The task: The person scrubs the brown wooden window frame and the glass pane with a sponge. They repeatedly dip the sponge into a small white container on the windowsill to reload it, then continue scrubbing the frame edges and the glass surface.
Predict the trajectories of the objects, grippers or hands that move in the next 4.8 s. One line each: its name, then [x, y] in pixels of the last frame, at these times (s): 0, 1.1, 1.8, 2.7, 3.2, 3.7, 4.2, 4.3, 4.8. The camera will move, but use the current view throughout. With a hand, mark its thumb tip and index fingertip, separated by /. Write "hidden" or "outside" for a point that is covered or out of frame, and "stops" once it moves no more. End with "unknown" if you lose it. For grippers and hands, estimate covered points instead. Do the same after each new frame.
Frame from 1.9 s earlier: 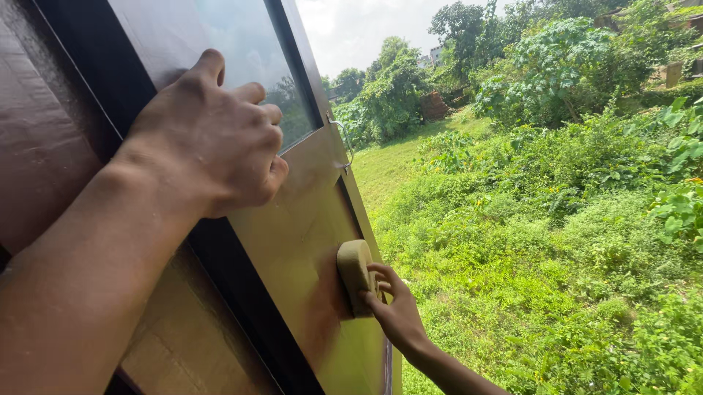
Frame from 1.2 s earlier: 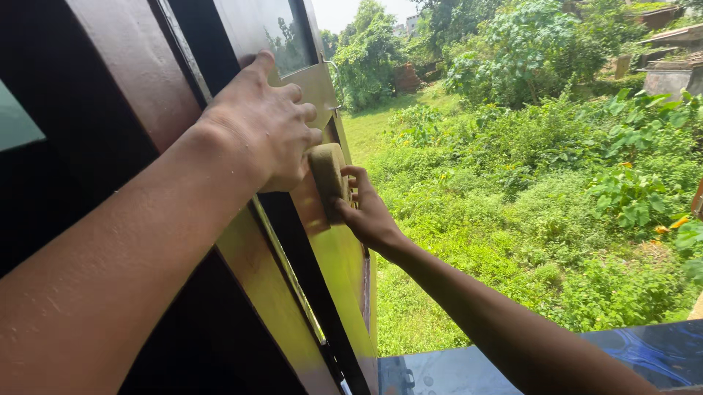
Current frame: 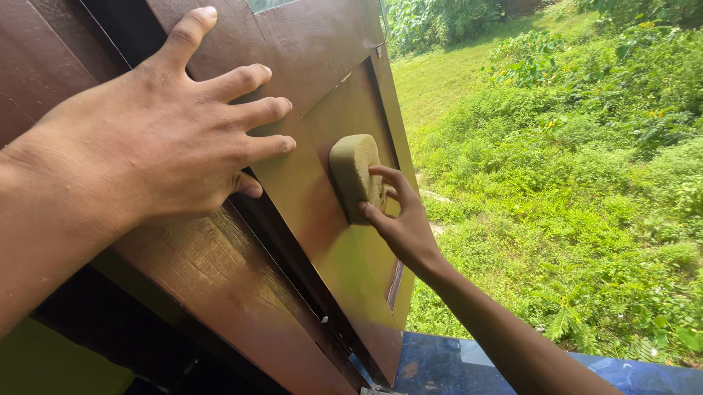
olive-yellow sponge: [358, 178] [349, 168] [343, 137] [362, 230] [365, 235] [356, 201] [356, 234] [349, 236] [301, 264]
brown wooden shutter with glass pane: [319, 49] [294, 47] [281, 43] [274, 46] [277, 45] [276, 43] [285, 80] stops
brown wooden shutter with glass pane: outside outside outside outside outside outside outside outside [47, 184]
left hand: [241, 188]/[283, 129] [257, 184]/[285, 128] [270, 190]/[277, 143] [261, 175]/[274, 129] [262, 173]/[279, 125] [272, 181]/[273, 132] [113, 264]/[99, 220] [100, 251]/[83, 210] [260, 238]/[238, 207]
right hand: [360, 208]/[370, 169] [354, 191]/[362, 159] [352, 156]/[359, 131] [368, 250]/[372, 225] [374, 257]/[375, 229] [359, 221]/[365, 193] [363, 259]/[371, 217] [358, 263]/[364, 220] [317, 311]/[322, 264]

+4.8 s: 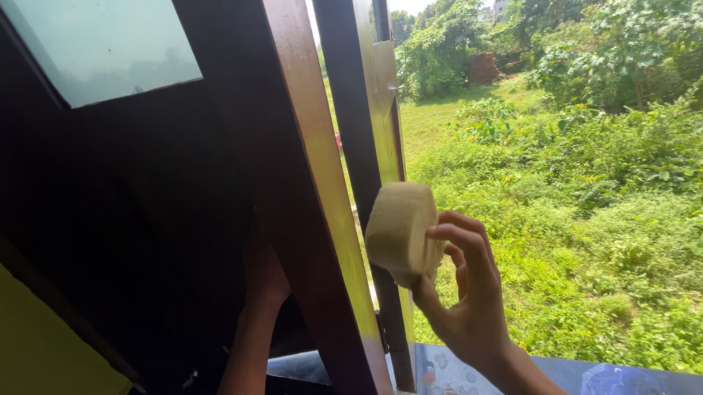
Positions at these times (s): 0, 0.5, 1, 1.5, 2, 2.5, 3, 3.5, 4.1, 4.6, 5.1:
olive-yellow sponge: [403, 233] [170, 375] [220, 314] [241, 290] [231, 236] [242, 222] [244, 259] [235, 245] [272, 264] [272, 263] outside
brown wooden shutter with glass pane: [159, 154] [175, 138] [167, 140] [174, 127] [136, 126] [143, 115] [130, 119] [132, 120] [133, 123] [100, 161] [125, 253]
left hand: [317, 230]/[296, 203] [264, 238]/[263, 203] [202, 233]/[220, 195] [173, 191]/[200, 163] [176, 181]/[180, 118] [175, 145]/[180, 115] [164, 144]/[172, 132] [169, 148]/[174, 129] [179, 158]/[191, 134] [220, 272]/[236, 241] outside/[292, 369]
right hand: [408, 275]/[430, 229] outside/[187, 367] [228, 346]/[234, 306] [242, 313]/[256, 280] [229, 252]/[246, 228] [236, 235]/[259, 214] [233, 266]/[262, 253] [227, 256]/[252, 235] [267, 289]/[289, 257] [272, 288]/[289, 254] outside

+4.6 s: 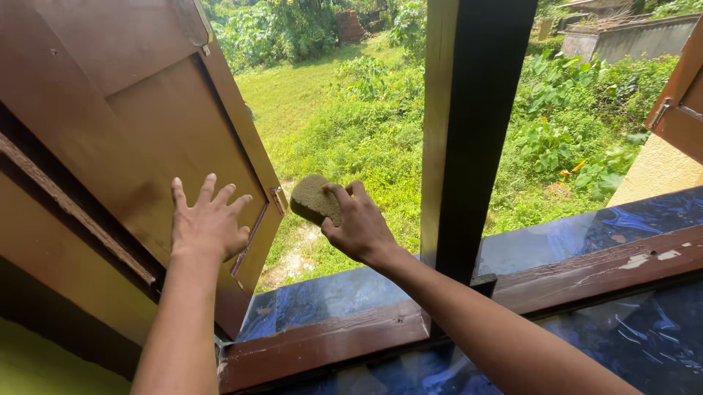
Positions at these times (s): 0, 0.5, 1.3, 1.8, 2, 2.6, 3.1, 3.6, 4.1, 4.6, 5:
olive-yellow sponge: [315, 201] [399, 317] outside outside outside outside outside outside outside outside [612, 163]
brown wooden shutter with glass pane: [132, 93] [227, 192] hidden hidden hidden hidden hidden hidden hidden hidden hidden
left hand: [243, 231]/[247, 197] [388, 365]/[359, 290] outside outside outside outside outside outside outside outside [606, 176]/[616, 128]
right hand: [325, 222]/[328, 188] [438, 347]/[428, 305] outside outside outside outside outside outside outside outside [605, 189]/[617, 153]

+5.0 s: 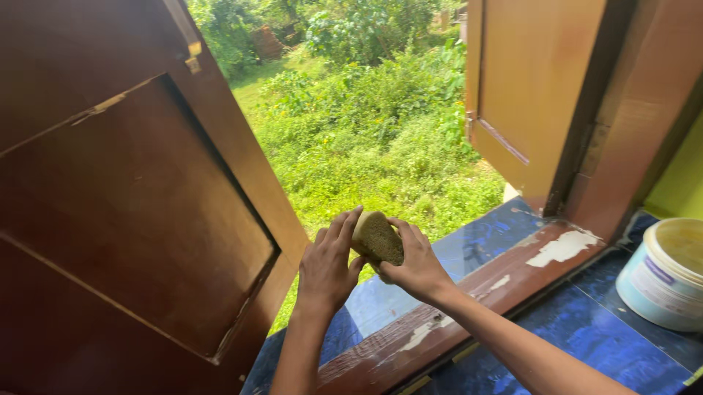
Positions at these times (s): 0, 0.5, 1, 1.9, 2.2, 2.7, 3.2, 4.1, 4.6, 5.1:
olive-yellow sponge: [377, 239] [326, 258] [266, 246] [127, 251] [129, 250] [115, 136] outside outside outside outside
brown wooden shutter with glass pane: [121, 176] [74, 156] [31, 133] outside outside outside outside outside outside outside
left hand: [368, 258]/[359, 206] [297, 316]/[266, 282] [279, 317]/[267, 293] [30, 151]/outside outside outside outside outside outside outside
right hand: [381, 266]/[390, 219] [334, 278]/[336, 239] [270, 265]/[274, 230] [143, 279]/[145, 222] [150, 271]/[146, 220] [119, 155]/[135, 109] outside outside outside outside

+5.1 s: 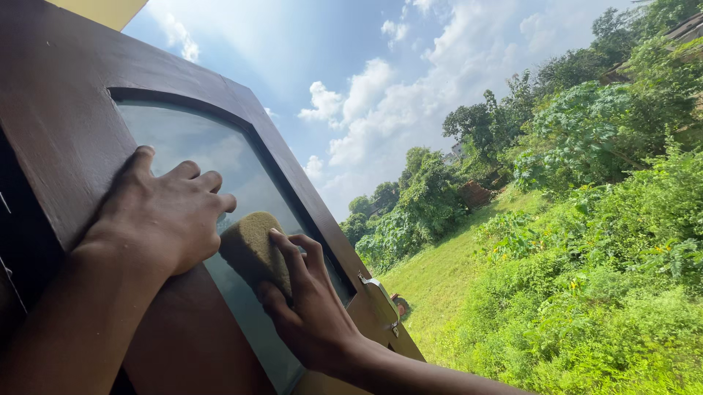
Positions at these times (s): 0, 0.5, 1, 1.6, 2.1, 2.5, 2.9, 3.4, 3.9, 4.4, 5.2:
olive-yellow sponge: [258, 255] [297, 236] [268, 250] [299, 231] [268, 235] [282, 254] [242, 206] [270, 234] [228, 194] [220, 190] [229, 191]
brown wooden shutter with glass pane: [242, 307] [249, 295] [247, 315] [260, 323] [254, 320] [261, 322] [257, 314] [254, 322] [263, 331] [245, 328] [242, 310]
left hand: [207, 215]/[228, 200] [181, 215]/[214, 198] [189, 212]/[213, 191] [195, 201]/[222, 186] [190, 211]/[237, 179] [255, 272]/[284, 217] [235, 232]/[230, 179] [247, 256]/[266, 222] [219, 228]/[219, 173] [213, 220]/[214, 170] [221, 221]/[225, 181]
right hand: [266, 288]/[278, 232] [302, 260]/[314, 216] [272, 285]/[286, 228] [301, 256]/[315, 212] [271, 263]/[284, 210] [282, 273]/[295, 225] [319, 325]/[329, 325] [317, 329]/[324, 327] [313, 329]/[317, 329] [272, 297]/[275, 253] [260, 303]/[264, 263]

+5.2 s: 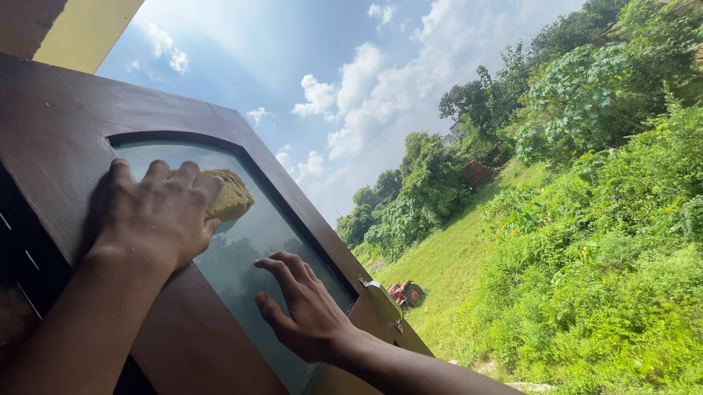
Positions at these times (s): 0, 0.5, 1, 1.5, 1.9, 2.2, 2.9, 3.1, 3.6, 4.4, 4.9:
olive-yellow sponge: [220, 194] [233, 203] [237, 197] [211, 165] [233, 178] [278, 212] [297, 214] [270, 186] [291, 204] [271, 180] [245, 155]
brown wooden shutter with glass pane: [242, 307] [244, 291] [247, 281] [245, 267] [249, 284] [258, 278] [272, 287] [273, 275] [282, 285] [275, 279] [272, 283]
left hand: [215, 225]/[215, 185] [223, 219]/[222, 195] [222, 230]/[232, 189] [200, 193]/[199, 155] [220, 204]/[220, 169] [258, 227]/[269, 198] [274, 226]/[288, 202] [246, 201]/[257, 171] [275, 229]/[282, 192] [257, 215]/[260, 175] [239, 198]/[243, 165]
right hand: [260, 299]/[261, 261] [263, 294]/[264, 258] [256, 283]/[254, 245] [257, 287]/[255, 249] [266, 293]/[265, 256] [275, 291]/[277, 255] [292, 292]/[289, 255] [295, 293]/[290, 259] [297, 298]/[294, 263] [313, 313]/[323, 300] [316, 311]/[317, 295]

